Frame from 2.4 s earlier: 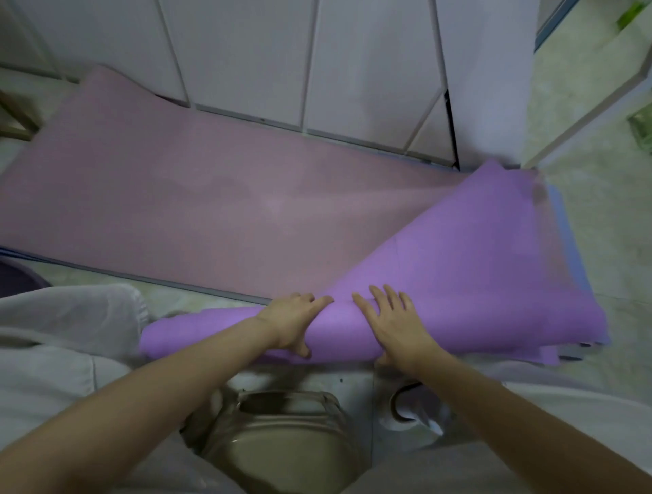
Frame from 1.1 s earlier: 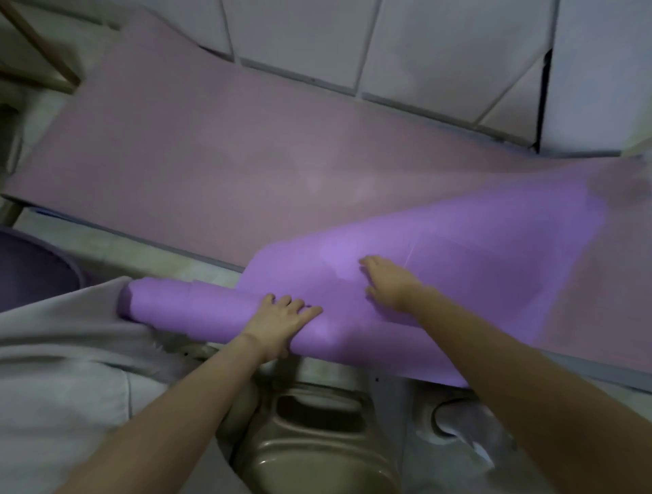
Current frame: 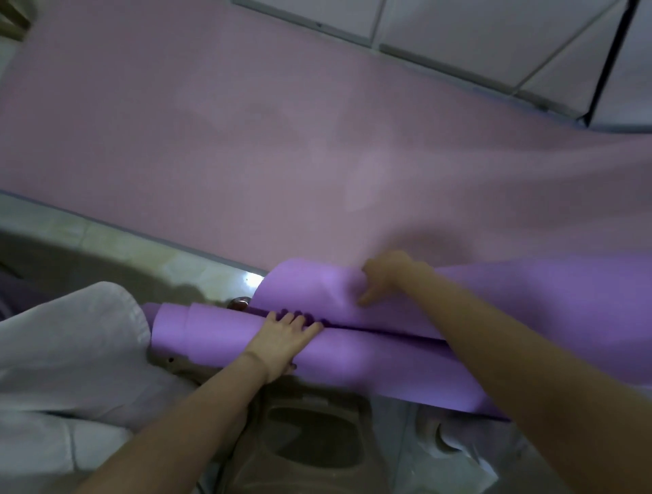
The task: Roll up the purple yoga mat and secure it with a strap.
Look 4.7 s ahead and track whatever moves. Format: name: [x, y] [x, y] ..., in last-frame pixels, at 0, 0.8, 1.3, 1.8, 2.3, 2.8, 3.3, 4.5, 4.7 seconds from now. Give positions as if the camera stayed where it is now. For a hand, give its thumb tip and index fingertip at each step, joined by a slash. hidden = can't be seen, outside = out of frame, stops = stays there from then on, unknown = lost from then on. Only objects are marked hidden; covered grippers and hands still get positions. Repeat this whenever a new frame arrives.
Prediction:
purple yoga mat: [377, 346] [368, 300] [361, 320] [405, 351] [392, 369] [400, 384] [386, 371] [394, 376] [390, 380]
left hand: [299, 356]/[323, 312] [278, 359]/[308, 296] [296, 353]/[328, 300] [299, 401]/[331, 316] [304, 402]/[339, 335] [335, 421]/[367, 350] [330, 405]/[358, 339] [342, 404]/[375, 341] [338, 412]/[375, 346]
right hand: [358, 299]/[368, 273] [332, 275]/[326, 238] [370, 364]/[368, 304] [379, 381]/[374, 324] [385, 419]/[379, 343] [392, 420]/[384, 352] [386, 429]/[381, 341] [393, 418]/[388, 339] [391, 419]/[395, 349]

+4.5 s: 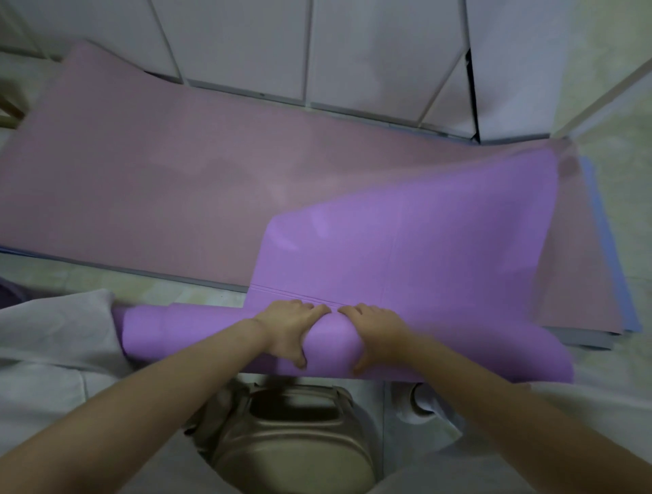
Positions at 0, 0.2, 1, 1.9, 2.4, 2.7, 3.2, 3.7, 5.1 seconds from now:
purple yoga mat: [346, 331] [344, 335] [350, 334] [340, 334] [339, 337] [344, 338] [340, 342] stops
left hand: [306, 359]/[328, 306] [303, 365]/[329, 312] [296, 397]/[324, 314] [298, 360]/[324, 301] [303, 364]/[327, 306] [307, 362]/[328, 309] [297, 372]/[323, 305] [303, 367]/[327, 311] [304, 370]/[327, 315]
right hand: [350, 365]/[339, 305] [349, 366]/[345, 312] [355, 355]/[347, 312] [344, 363]/[337, 308] [344, 355]/[333, 307] [355, 399]/[346, 325] [342, 363]/[333, 310] [349, 403]/[345, 324] [350, 396]/[344, 335]

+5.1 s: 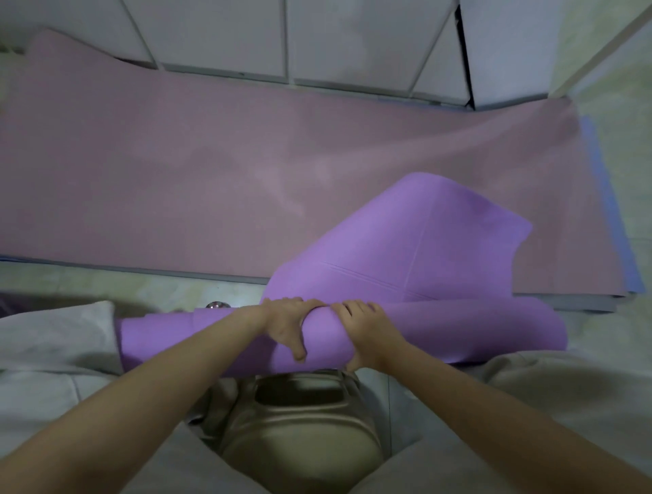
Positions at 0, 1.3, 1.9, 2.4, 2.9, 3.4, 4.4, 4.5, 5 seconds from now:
left hand: [303, 357]/[324, 300] [298, 351]/[314, 294] [302, 353]/[315, 289] [295, 362]/[312, 305] [275, 396]/[295, 314] [285, 357]/[305, 299] [299, 348]/[311, 295] stops
right hand: [352, 378]/[342, 318] [351, 377]/[339, 312] [340, 342]/[329, 285] [339, 365]/[329, 312] [336, 356]/[322, 306] [342, 352]/[331, 297] [347, 347]/[331, 296] [348, 354]/[332, 295] [350, 339]/[334, 296]

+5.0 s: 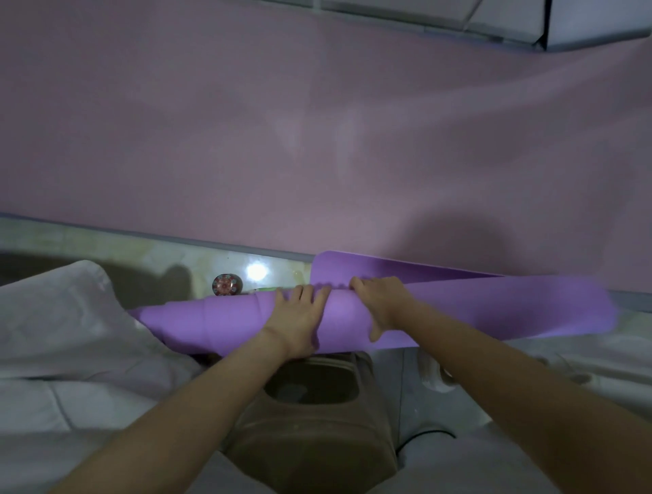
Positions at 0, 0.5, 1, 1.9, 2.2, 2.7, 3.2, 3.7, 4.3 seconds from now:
purple yoga mat: [362, 316] [369, 323] [374, 318] [389, 324] [385, 316] [377, 311] [372, 295] [373, 286] [362, 258]
left hand: [315, 340]/[327, 278] [318, 349]/[337, 285] [318, 340]/[332, 278] [325, 342]/[338, 282] [305, 345]/[304, 287] [299, 337]/[296, 286] [290, 338]/[295, 277] [289, 322]/[296, 266] [304, 296]/[293, 240]
right hand: [369, 332]/[353, 282] [371, 343]/[355, 281] [381, 339]/[367, 285] [365, 347]/[350, 287] [364, 340]/[351, 286] [365, 349]/[357, 290] [350, 322]/[337, 268] [351, 356]/[331, 327] [374, 309]/[340, 257]

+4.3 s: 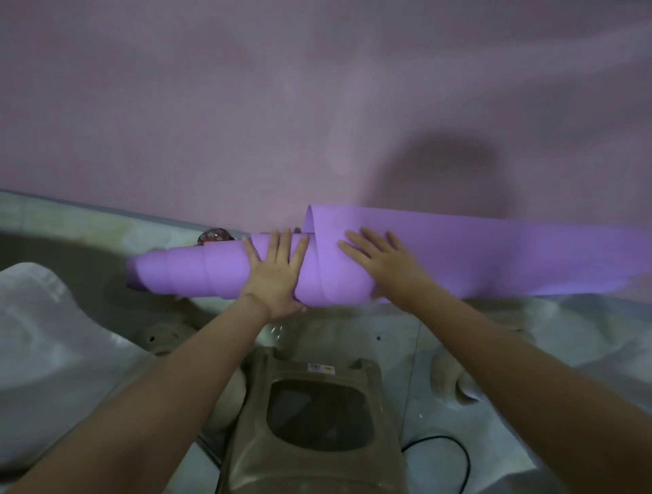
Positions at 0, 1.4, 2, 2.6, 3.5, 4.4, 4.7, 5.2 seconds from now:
purple yoga mat: [382, 260] [384, 175] [392, 139] [389, 98] [370, 161] outside hidden hidden
left hand: [311, 299]/[300, 232] [328, 181]/[320, 135] [325, 195]/[343, 115] [326, 126]/[339, 59] [234, 193]/[229, 132] outside unknown
right hand: [392, 321]/[354, 254] [370, 241]/[391, 192] [379, 195]/[387, 115] [385, 139]/[380, 79] [319, 198]/[306, 123] [376, 94]/outside unknown

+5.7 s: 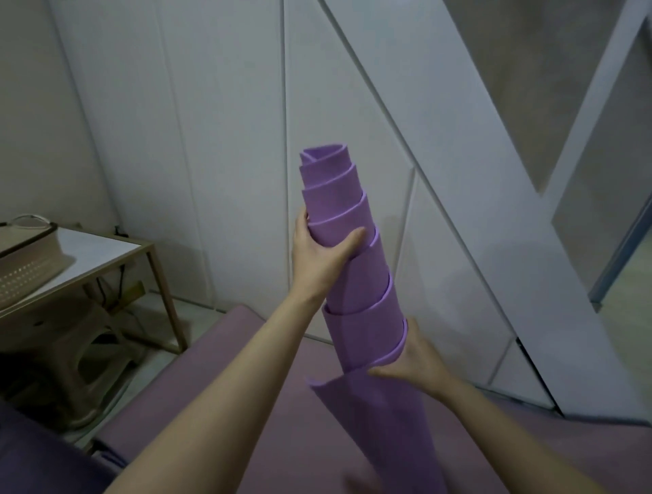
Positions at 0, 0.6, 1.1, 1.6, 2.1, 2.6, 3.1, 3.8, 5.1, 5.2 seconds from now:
purple yoga mat: [367, 331] [344, 314] [321, 375] [327, 407] [343, 415] [345, 419] [338, 432] [344, 425] [368, 439] [361, 439]
left hand: [368, 232]/[327, 203] [386, 219]/[337, 186] [334, 307]/[312, 270] [308, 276]/[335, 287] [326, 313]/[331, 291] [304, 448]/[316, 416] [310, 362]/[309, 352] [317, 294]/[332, 309] [342, 356]/[357, 324] [331, 358]/[344, 324]
right hand: [365, 376]/[387, 313] [333, 366]/[362, 306] [334, 373]/[336, 307] [370, 303]/[352, 304] [360, 318]/[360, 308] [368, 318]/[366, 309] [396, 312]/[385, 323] [369, 306]/[359, 297] [384, 361]/[400, 327] [371, 369]/[403, 346]

